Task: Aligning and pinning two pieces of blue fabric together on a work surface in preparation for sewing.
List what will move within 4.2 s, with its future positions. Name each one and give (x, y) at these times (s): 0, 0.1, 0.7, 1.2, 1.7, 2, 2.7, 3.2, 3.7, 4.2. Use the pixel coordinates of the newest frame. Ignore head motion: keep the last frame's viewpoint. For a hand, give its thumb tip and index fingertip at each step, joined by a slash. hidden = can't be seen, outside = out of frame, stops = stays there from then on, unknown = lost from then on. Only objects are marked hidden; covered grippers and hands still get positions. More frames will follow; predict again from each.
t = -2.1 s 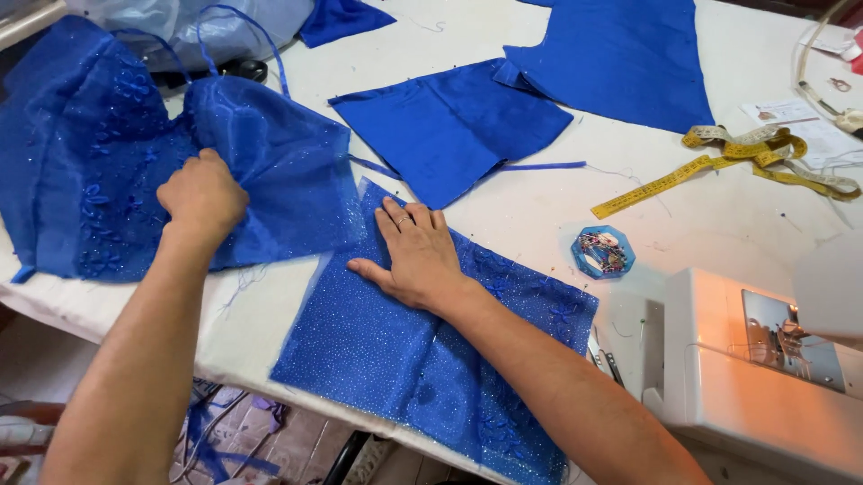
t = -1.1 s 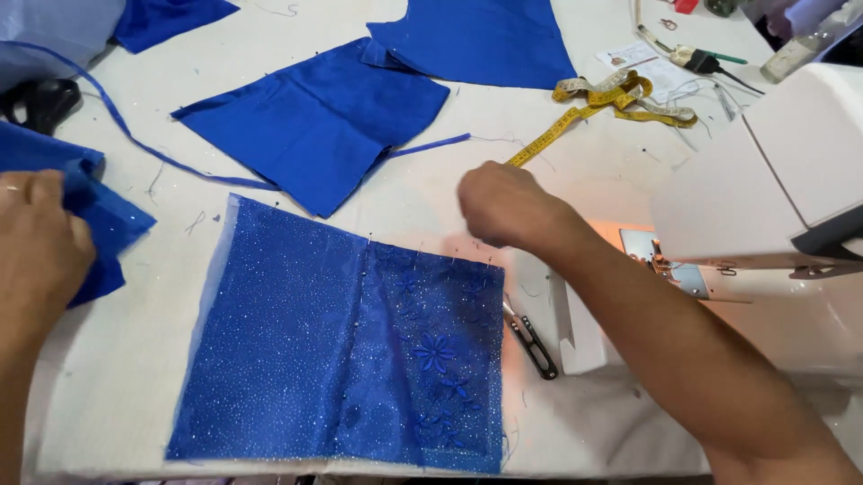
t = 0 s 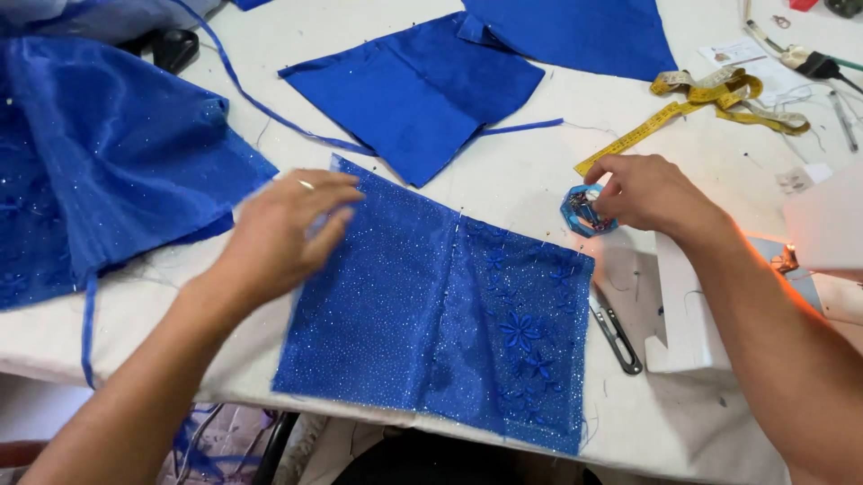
left hand: (347, 219)/(362, 199) (415, 277)/(428, 239) (459, 332)/(464, 262) (454, 328)/(459, 261) (454, 328)/(460, 257) (454, 329)/(462, 257) (452, 334)/(454, 260) (362, 295)/(349, 221) (338, 228)/(326, 240) (349, 255)/(338, 258)
right hand: (605, 205)/(590, 191) (601, 200)/(588, 191) (572, 273)/(573, 263) (557, 302)/(578, 302) (561, 307)/(586, 321) (563, 312)/(589, 321) (462, 225)/(442, 207) (415, 282)/(426, 218) (416, 288)/(428, 224) (449, 254)/(437, 218)

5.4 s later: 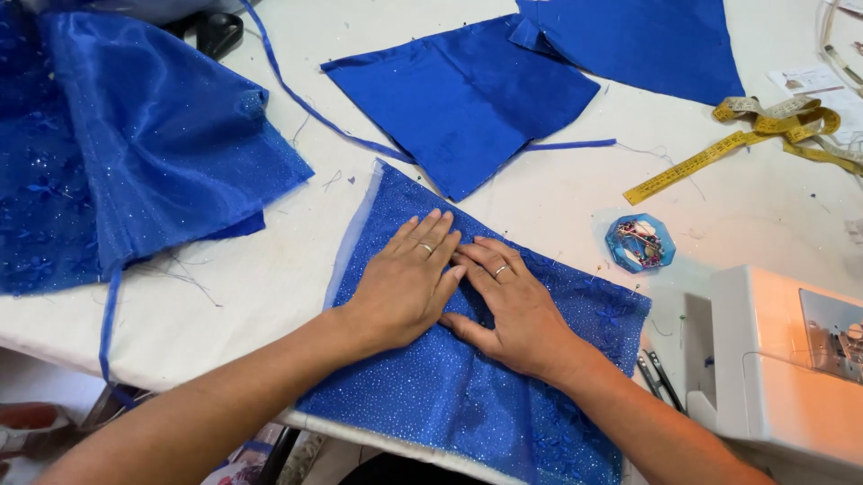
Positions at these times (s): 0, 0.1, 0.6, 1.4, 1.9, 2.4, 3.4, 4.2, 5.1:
left hand: (461, 271)/(455, 235) (466, 286)/(451, 231) (474, 325)/(450, 225) (472, 329)/(445, 227) (469, 326)/(443, 227) (466, 328)/(440, 227) (464, 328)/(439, 227) (464, 326)/(442, 226) (402, 273)/(345, 215)
right hand: (442, 318)/(453, 261) (444, 318)/(453, 259) (510, 253)/(500, 228) (513, 262)/(503, 252) (496, 267)/(510, 274) (481, 237)/(467, 246) (464, 255)/(464, 268) (466, 263)/(470, 268) (478, 264)/(470, 272)

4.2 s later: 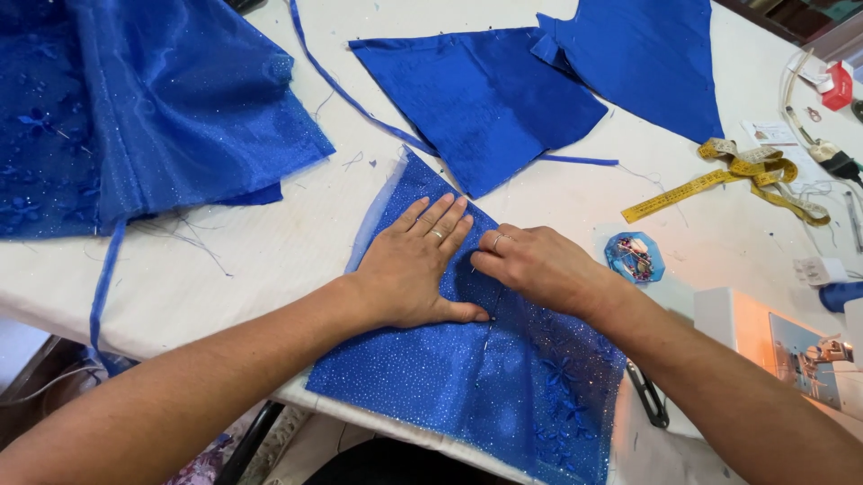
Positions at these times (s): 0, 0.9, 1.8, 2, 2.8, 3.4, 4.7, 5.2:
glittery blue fabric panel with embroidered flowers: (473, 326) (474, 332) (474, 337) (477, 337) (480, 338) (477, 338) (486, 347) (476, 335)
small straight sewing pin: (473, 271) hidden hidden hidden hidden hidden (513, 281) (485, 285)
left hand: (486, 319)/(467, 221) (423, 261)/(370, 197) (461, 256)/(440, 232) (494, 276)/(458, 243) (493, 266)/(450, 237) (477, 288)/(450, 245) (477, 295)/(464, 253) (429, 278)/(411, 225)
right hand: (487, 259)/(489, 264) (497, 261)/(487, 268) (500, 254)/(491, 256) (505, 256)/(499, 260) (518, 255)/(515, 260) (507, 256)/(506, 264) (505, 276)/(506, 268) (535, 252)/(539, 229)

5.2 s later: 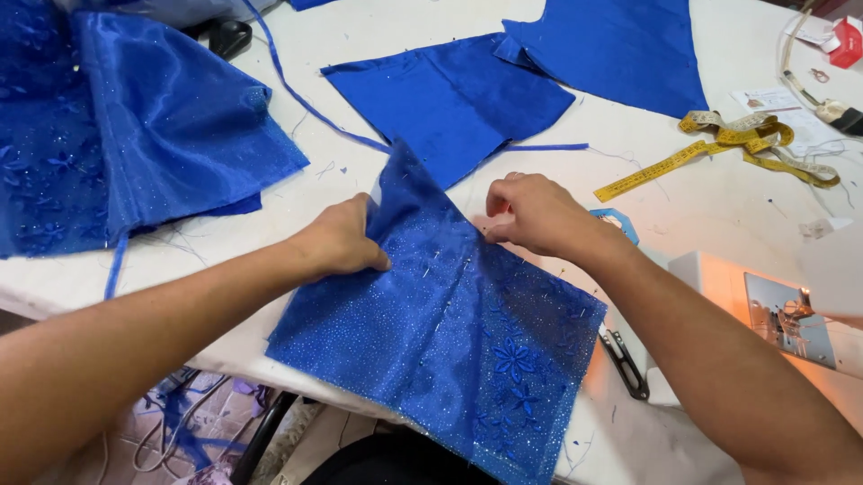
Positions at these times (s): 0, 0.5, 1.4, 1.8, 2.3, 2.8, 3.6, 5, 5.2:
left hand: (386, 264)/(371, 219) (341, 270)/(317, 223) (320, 268)/(332, 211) (369, 284)/(379, 242) (455, 348)/(434, 269) (438, 324)/(430, 274) (437, 334)/(427, 270) (384, 411)/(367, 263) (369, 407)/(352, 260)
right hand: (490, 234)/(492, 211) (425, 329)/(443, 281) (389, 409)/(405, 294) (388, 410)/(406, 296) (421, 401)/(421, 290) (421, 189)/(447, 201) (400, 270)/(413, 226) (377, 387)/(392, 276) (376, 400)/(390, 275)

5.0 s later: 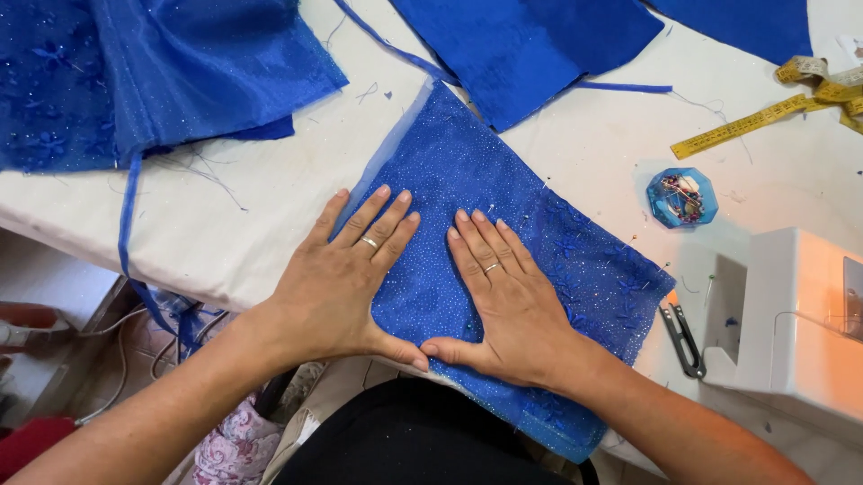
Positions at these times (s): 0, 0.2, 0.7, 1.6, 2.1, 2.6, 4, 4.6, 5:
left hand: (426, 372)/(417, 212) (409, 367)/(401, 208) (446, 338)/(461, 307) (442, 334)/(462, 308) (442, 335)/(465, 309) (441, 336)/(464, 311) stops
right hand: (425, 350)/(446, 231) (422, 363)/(445, 229) (423, 373)/(451, 228) (604, 432)/(578, 392) (613, 407)/(579, 376) (598, 405)/(570, 379) (586, 410)/(556, 390) (596, 412)/(561, 388) (598, 374)/(575, 351)

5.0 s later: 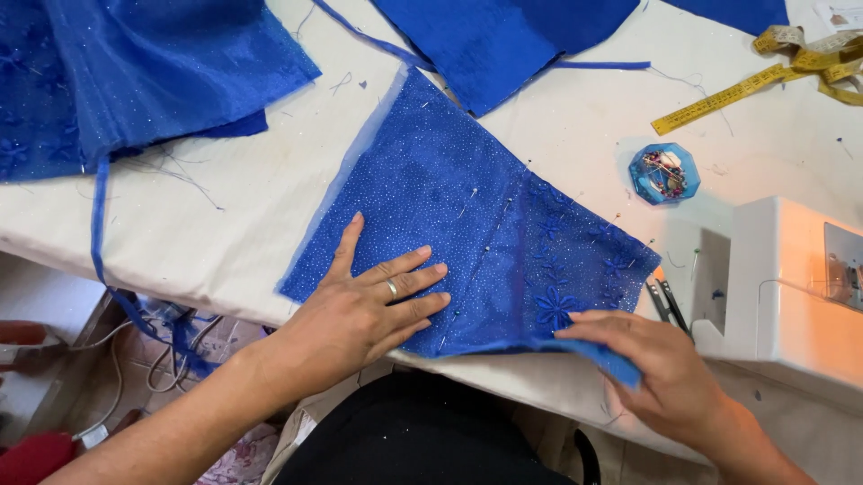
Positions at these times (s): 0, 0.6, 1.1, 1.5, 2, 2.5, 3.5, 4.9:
glittery blue fabric panel with embroidered flowers: (468, 249) (459, 228) (458, 225) (469, 248) (467, 259) stops
left hand: (425, 324)/(449, 303) (383, 314)/(441, 273) (418, 305)/(439, 271) (427, 317)/(444, 299) (429, 325)/(460, 294) (427, 338)/(446, 268) (425, 342)/(445, 268) (427, 345)/(445, 270)
right hand: (588, 353)/(565, 331) (539, 197)/(545, 215) (536, 193)/(542, 210) (613, 344)/(579, 335) (570, 392)/(545, 337) (451, 308)/(469, 211) (690, 177)/(684, 189) (783, 143)/(735, 127)

